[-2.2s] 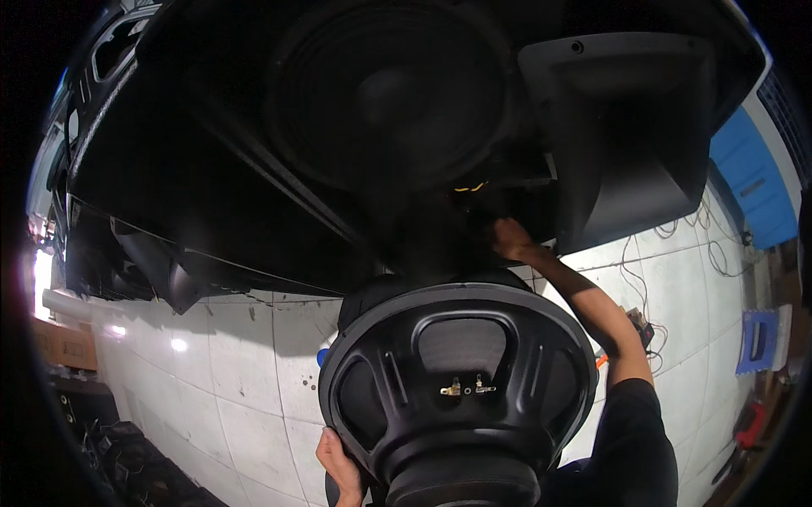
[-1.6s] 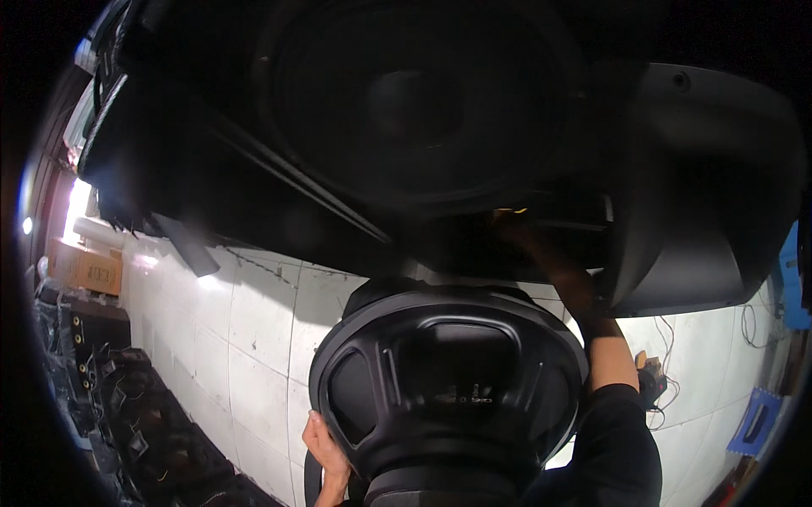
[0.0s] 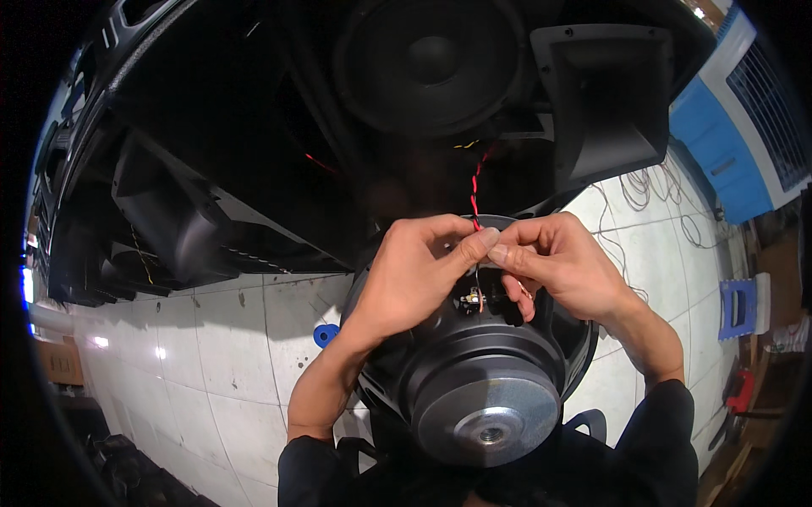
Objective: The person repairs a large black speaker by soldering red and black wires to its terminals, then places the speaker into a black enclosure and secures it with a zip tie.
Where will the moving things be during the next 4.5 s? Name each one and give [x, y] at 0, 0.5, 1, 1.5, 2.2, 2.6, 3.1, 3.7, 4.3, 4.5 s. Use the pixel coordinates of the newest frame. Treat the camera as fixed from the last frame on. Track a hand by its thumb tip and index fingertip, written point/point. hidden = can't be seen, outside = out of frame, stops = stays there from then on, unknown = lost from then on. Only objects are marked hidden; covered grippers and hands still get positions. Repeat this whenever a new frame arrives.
twisted red and black wire: [475, 203] [458, 210] [457, 212] [450, 192] [495, 249] [495, 260] stops
left hand: [482, 233]/[470, 230] [473, 225]/[468, 239] [474, 227]/[466, 244] [454, 183]/[469, 211] [509, 279]/[508, 240] [492, 276]/[494, 266] [494, 278]/[494, 267] [495, 268]/[501, 262] [488, 263]/[504, 256] [487, 264]/[502, 257]
right hand: [492, 252]/[489, 269] [520, 266]/[519, 267] [528, 270]/[528, 265] [536, 284]/[553, 252] [536, 291]/[534, 274] [531, 296]/[525, 284] [529, 310]/[524, 296] [518, 294]/[520, 281] [512, 284]/[510, 282] [511, 285]/[503, 281]

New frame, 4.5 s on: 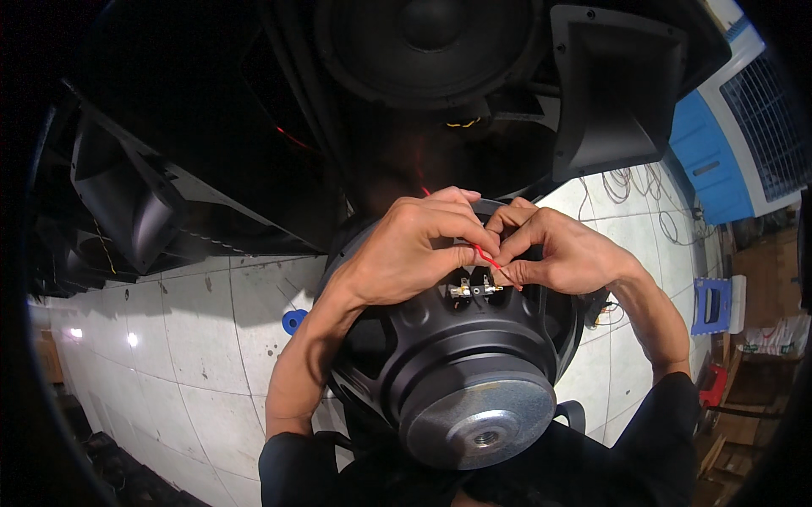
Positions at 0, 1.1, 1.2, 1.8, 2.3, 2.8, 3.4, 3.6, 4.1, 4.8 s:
right hand: [498, 284]/[488, 279] [502, 290]/[514, 298] [502, 288]/[513, 292] [526, 295]/[504, 289] [519, 295]/[506, 289] [498, 289]/[497, 286] [511, 305]/[508, 292] [507, 299]/[506, 285] [499, 294]/[502, 302] [522, 288]/[511, 280]

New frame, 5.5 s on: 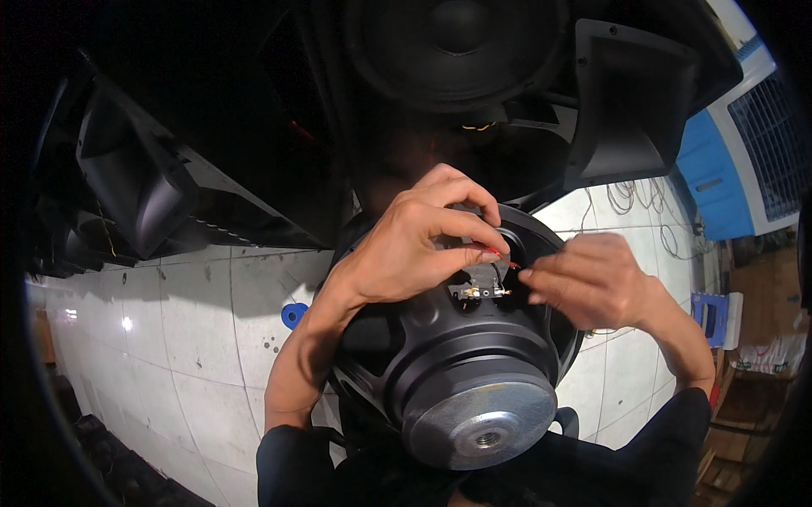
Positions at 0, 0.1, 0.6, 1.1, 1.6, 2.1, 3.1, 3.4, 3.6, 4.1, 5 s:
twisted red and black wire: [490, 251] [492, 258] [462, 201] [465, 180] [463, 178] [464, 195] [467, 202] stops
left hand: [485, 261]/[499, 246] [480, 263]/[497, 250] [432, 281]/[441, 267] [434, 302]/[439, 291] [444, 311]/[446, 302] [451, 301]/[444, 287] [458, 295]/[456, 282] [453, 293]/[450, 281] [435, 251]/[440, 236] [444, 303]/[452, 285] [457, 297]/[451, 302]
right hand: [541, 291]/[525, 280] [535, 267]/[521, 247] [468, 270]/[451, 258] [483, 277]/[453, 260] [482, 275]/[454, 265] [479, 276]/[467, 265] [478, 270]/[474, 261] stops

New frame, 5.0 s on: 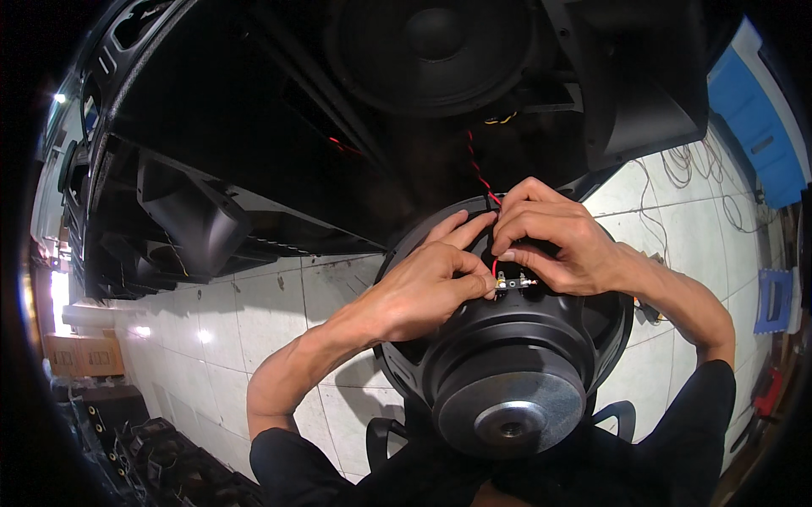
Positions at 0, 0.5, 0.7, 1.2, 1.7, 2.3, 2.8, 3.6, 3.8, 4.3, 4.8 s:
left hand: [490, 289]/[489, 294] [468, 273]/[478, 248] [475, 299]/[492, 277] [469, 295]/[490, 282] [471, 291]/[487, 279] [456, 272]/[470, 261] [473, 301]/[484, 286] [490, 299]/[486, 292] [490, 286]/[487, 293] [495, 291]/[486, 288] [466, 289]/[468, 271]

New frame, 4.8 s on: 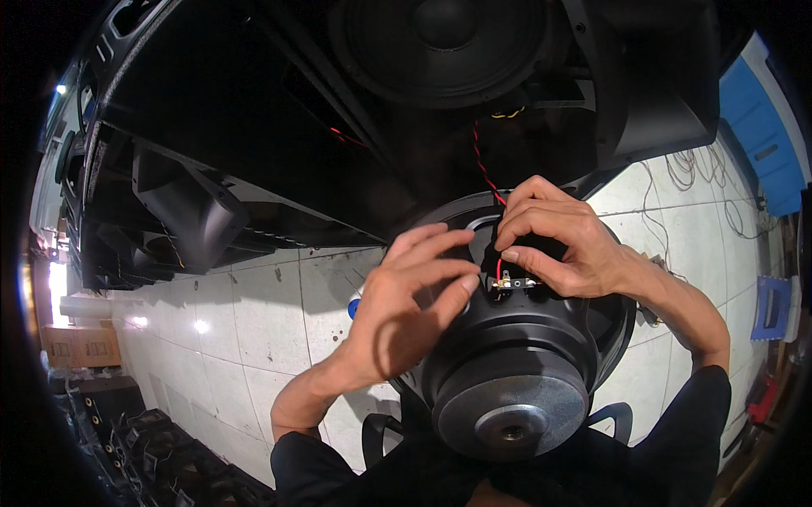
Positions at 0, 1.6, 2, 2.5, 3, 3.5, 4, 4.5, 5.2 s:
blue solder spool: [354, 308] [354, 308] [354, 308] [354, 308] [354, 308] [357, 312] [352, 305] [296, 335] [399, 321]
orange and grey soldering iron: hidden hidden [643, 294] [643, 294] [669, 296] [700, 299] [735, 301] [687, 303] [658, 315]
left hand: [470, 287]/[472, 268] [499, 291]/[492, 279] [498, 283]/[488, 287] [299, 244]/[315, 227] [321, 293]/[326, 289] [375, 317]/[354, 309] [358, 305]/[344, 303] [297, 340]/[292, 301] [423, 328]/[412, 302]
right hand: [512, 260]/[504, 249] [536, 243]/[521, 221] [631, 249]/[626, 224] [679, 276]/[680, 269] [631, 310]/[635, 312] [656, 313]/[660, 305] [745, 342]/[743, 319] [740, 328]/[721, 303] [705, 332]/[683, 307]

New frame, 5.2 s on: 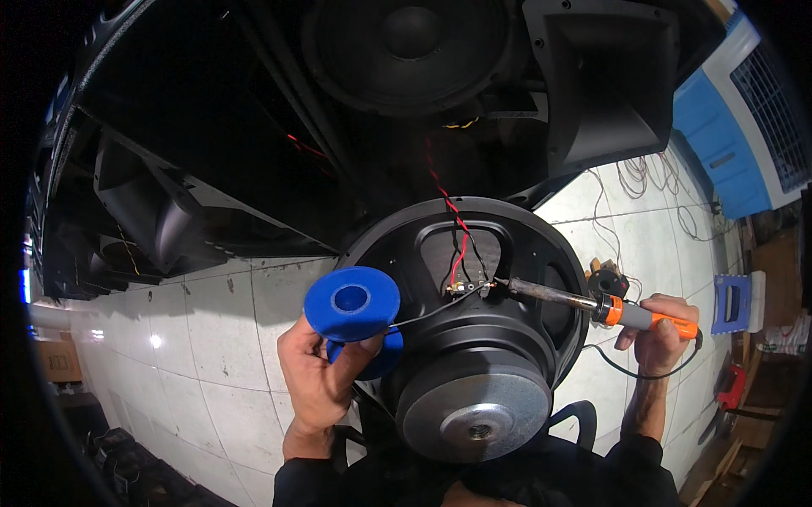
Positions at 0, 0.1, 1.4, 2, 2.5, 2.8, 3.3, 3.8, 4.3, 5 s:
blue solder spool: [355, 319] [360, 319] [366, 313] [368, 314] [369, 315] [369, 316] [369, 317] [371, 315] [329, 321] [332, 323]
orange and grey soldering iron: [612, 311] [610, 309] [603, 311] [601, 319] [600, 323] [599, 324] [599, 325] [599, 324] [600, 314] [600, 312]
right hand: [661, 324]/[637, 303] [657, 323]/[634, 303] [654, 326]/[627, 305] [651, 338]/[625, 314] [647, 347]/[629, 318] [637, 356]/[631, 325] [636, 357]/[628, 327] [636, 353]/[629, 327] [644, 332]/[627, 311] [644, 329]/[626, 310]

